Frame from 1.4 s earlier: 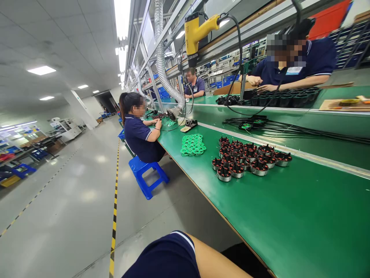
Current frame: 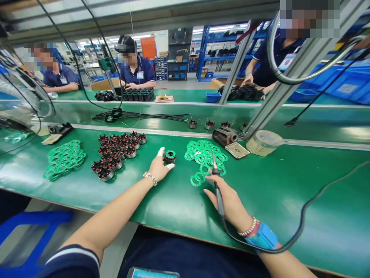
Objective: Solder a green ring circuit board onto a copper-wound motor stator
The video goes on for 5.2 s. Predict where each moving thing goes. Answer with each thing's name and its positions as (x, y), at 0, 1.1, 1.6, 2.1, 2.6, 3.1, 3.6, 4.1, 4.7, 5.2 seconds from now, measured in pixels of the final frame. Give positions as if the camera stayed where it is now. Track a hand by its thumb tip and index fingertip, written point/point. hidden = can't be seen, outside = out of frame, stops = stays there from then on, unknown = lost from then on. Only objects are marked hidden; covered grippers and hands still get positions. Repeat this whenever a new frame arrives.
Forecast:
soldering iron: (219, 193) (213, 206) (213, 218) (219, 224) (252, 236) (242, 231) (239, 232) (245, 233) (244, 227) (236, 211)
copper-wound stator with green ring board: (169, 158) (169, 149) stops
copper-wound motor stator: hidden (157, 184) (175, 205) (185, 215) (184, 210) (182, 209) (182, 210) (182, 209) (182, 210) (188, 206)
green ring circuit board: (196, 181) (202, 201) (200, 207) (199, 208) (199, 206) (199, 206) (199, 206) (199, 206) (199, 206) (214, 213)
left hand: (172, 166)/(162, 148) (148, 185)/(158, 173) (179, 218)/(175, 193) (186, 227)/(190, 201) (180, 214)/(194, 199) (179, 215)/(192, 199) (179, 214)/(191, 198) (179, 213)/(192, 199) (178, 215)/(192, 199) (191, 223)/(189, 194)
right hand: (208, 189)/(209, 177) (205, 206)/(203, 196) (200, 218)/(201, 206) (202, 212)/(204, 203) (231, 224)/(227, 215) (224, 224)/(220, 218) (222, 223)/(219, 218) (227, 224)/(222, 218) (231, 220)/(228, 212) (219, 208)/(223, 201)

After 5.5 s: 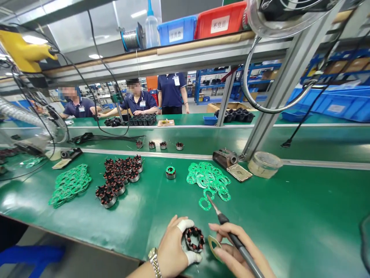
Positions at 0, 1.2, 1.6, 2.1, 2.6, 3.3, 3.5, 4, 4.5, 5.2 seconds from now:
soldering iron: (234, 239) (230, 248) (214, 246) (209, 250) (208, 249) (208, 248) (211, 245) (212, 241) (234, 267) (247, 277)
copper-wound motor stator: (194, 239) (195, 241) (191, 240) (193, 241) (193, 239) (195, 239) (196, 242) (197, 247) stops
green ring circuit board: (215, 248) (209, 238) (197, 239) (198, 241) (196, 237) (196, 237) (197, 241) (198, 246) stops
left hand: (199, 261)/(194, 224) (202, 262)/(193, 224) (195, 253)/(192, 223) (194, 253)/(193, 227) (190, 249)/(193, 226) (180, 231)/(180, 230) (185, 230)/(178, 215) (192, 237)/(190, 235) (193, 234)/(187, 234) (191, 235)/(186, 236)
right hand: (217, 245)/(215, 226) (210, 245)/(210, 230) (196, 248)/(197, 224) (197, 249)/(194, 224) (194, 244)/(192, 224) (195, 245)/(195, 220) (201, 254)/(196, 227) (196, 231)/(194, 219) (214, 256)/(211, 247) (224, 258)/(214, 249)

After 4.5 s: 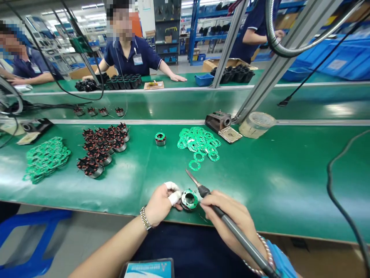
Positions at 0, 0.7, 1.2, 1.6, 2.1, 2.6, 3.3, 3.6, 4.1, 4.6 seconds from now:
soldering iron: (223, 215) (235, 223) (235, 218) (210, 204) (210, 209) (204, 208) (224, 213) (231, 219) (228, 218) (205, 206)
left hand: (184, 191)/(178, 192) (182, 193)/(177, 193) (181, 192)/(177, 192) (183, 192)/(177, 192) (189, 209)/(184, 209) (186, 203)/(181, 204) (179, 195)/(175, 195) stops
right hand: (204, 208)/(201, 201) (213, 209)/(205, 204) (215, 207)/(209, 201) (194, 205)/(190, 191) (198, 209)/(197, 195) (194, 202)/(190, 196) (204, 200)/(202, 200) (214, 213)/(204, 205) (210, 209)/(201, 204) (194, 202)/(186, 195)

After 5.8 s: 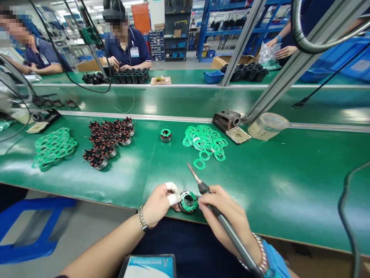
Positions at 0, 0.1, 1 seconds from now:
soldering iron: (221, 219) (228, 228) (234, 235)
right hand: (203, 204)/(202, 202) (208, 213)/(203, 204) (213, 220)/(203, 211)

